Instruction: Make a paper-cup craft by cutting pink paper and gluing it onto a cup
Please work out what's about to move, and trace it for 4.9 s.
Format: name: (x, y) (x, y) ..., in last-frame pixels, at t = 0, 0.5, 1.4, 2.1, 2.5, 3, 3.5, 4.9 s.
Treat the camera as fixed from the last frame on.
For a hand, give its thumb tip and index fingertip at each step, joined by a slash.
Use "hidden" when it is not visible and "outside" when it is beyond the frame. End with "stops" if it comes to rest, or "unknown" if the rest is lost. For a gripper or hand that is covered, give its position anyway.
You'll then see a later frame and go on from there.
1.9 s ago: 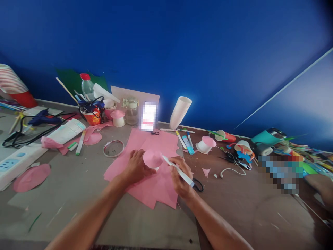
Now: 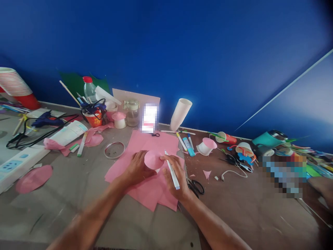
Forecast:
white marker pen: (172, 171) (171, 173) (170, 176) (179, 178) (174, 175) stops
left hand: (152, 171)/(152, 153) (152, 170)/(152, 156) (152, 171)/(153, 157) (154, 172)/(152, 162) stops
right hand: (165, 168)/(162, 157) (165, 169)/(161, 158) (163, 172)/(160, 161) (171, 174)/(165, 163) (167, 170)/(164, 168) (166, 170)/(162, 166) (168, 170)/(164, 169) (167, 170)/(163, 166)

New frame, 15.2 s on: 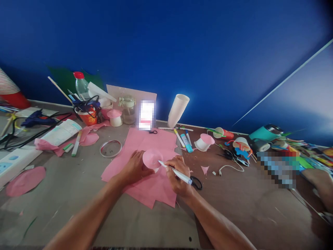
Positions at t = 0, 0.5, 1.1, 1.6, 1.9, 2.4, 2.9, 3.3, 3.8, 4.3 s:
white marker pen: (175, 172) (174, 174) (174, 162) (170, 163) (167, 164) (180, 174) (173, 179) (174, 178) stops
left hand: (151, 169)/(150, 158) (152, 170)/(150, 158) (152, 167)/(154, 155) (153, 168)/(152, 156) (156, 173)/(152, 157) (153, 171)/(152, 157) stops
right hand: (168, 167)/(164, 167) (168, 169)/(164, 166) (165, 163)/(165, 150) (160, 165)/(164, 150) (156, 167)/(162, 152) (177, 171)/(169, 161) (167, 173)/(163, 172) stops

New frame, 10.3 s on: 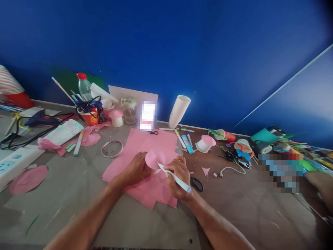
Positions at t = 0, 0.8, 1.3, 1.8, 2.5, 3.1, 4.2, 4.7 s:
right hand: (168, 172)/(165, 172) (168, 169)/(165, 168) (167, 169)/(163, 167) (167, 169)/(163, 168) (166, 170)/(163, 170) (169, 167)/(166, 165) (170, 168)/(166, 168) (170, 170)/(167, 170)

